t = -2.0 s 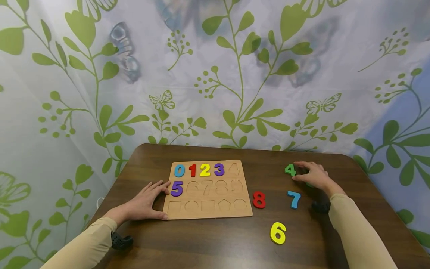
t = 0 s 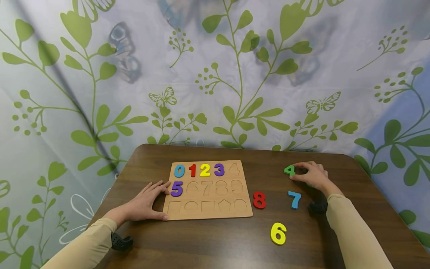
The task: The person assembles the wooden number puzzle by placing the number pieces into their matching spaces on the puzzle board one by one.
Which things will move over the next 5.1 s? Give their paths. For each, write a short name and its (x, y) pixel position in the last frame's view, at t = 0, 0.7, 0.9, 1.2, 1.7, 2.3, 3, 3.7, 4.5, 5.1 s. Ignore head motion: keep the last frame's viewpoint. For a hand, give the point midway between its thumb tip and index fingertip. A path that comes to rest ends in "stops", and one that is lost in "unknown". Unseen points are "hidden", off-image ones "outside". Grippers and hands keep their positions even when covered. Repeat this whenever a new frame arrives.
green number 4 piece: (290, 170) (289, 168) (287, 166) (280, 165) (267, 164) (252, 164) (243, 164) (236, 167) stops
right hand: (296, 172) (296, 169) (293, 167) (286, 166) (273, 165) (258, 165) (247, 166) (240, 168) stops

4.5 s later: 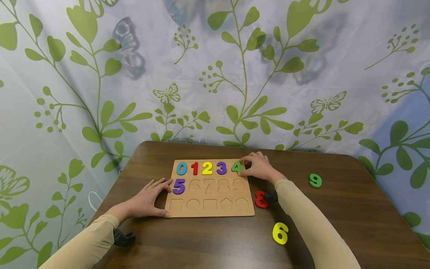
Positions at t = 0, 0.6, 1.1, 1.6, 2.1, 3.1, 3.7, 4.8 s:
right hand: (242, 168) (241, 168) (241, 168) (242, 166) (254, 159) (290, 176) (285, 218) (285, 235)

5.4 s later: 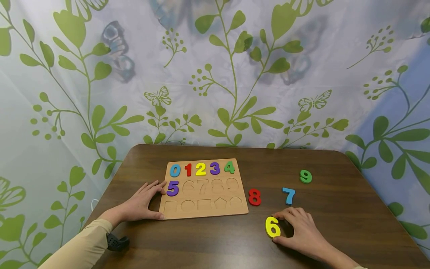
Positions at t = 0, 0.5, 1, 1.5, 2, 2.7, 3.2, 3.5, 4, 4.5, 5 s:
yellow number 6 piece: (273, 227) (273, 227) (273, 227) (273, 227) (273, 227) (273, 227) (272, 227) (272, 227) (272, 227) (271, 224) (271, 217)

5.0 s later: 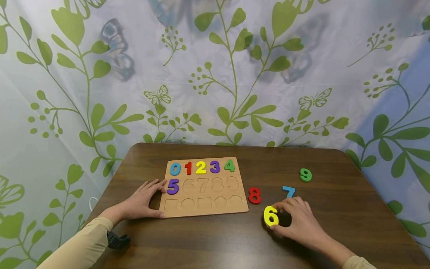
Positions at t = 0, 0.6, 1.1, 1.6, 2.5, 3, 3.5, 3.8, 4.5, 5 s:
yellow number 6 piece: (271, 216) (260, 204) (239, 193) (221, 190) (198, 186) (191, 185) stops
right hand: (275, 220) (264, 208) (244, 196) (225, 192) (201, 187) (195, 187) (193, 187) (192, 187) (192, 186) (206, 178)

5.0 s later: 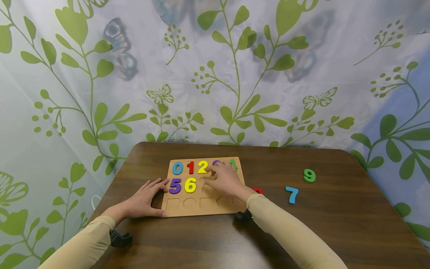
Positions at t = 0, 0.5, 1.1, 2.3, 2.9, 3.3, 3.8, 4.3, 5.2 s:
right hand: (208, 177) (237, 179) (268, 191) (298, 196) stops

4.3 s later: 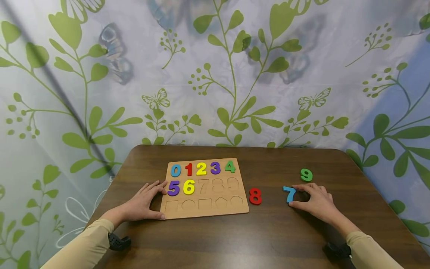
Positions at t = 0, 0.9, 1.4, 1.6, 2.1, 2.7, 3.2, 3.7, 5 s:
blue number 7 piece: (290, 194) (290, 193) (290, 193) (290, 193) (290, 193) (290, 193) (290, 193) (284, 187) (237, 180)
right hand: (295, 195) (295, 196) (294, 196) (294, 196) (293, 195) (293, 196) (292, 196) (286, 190) (240, 183)

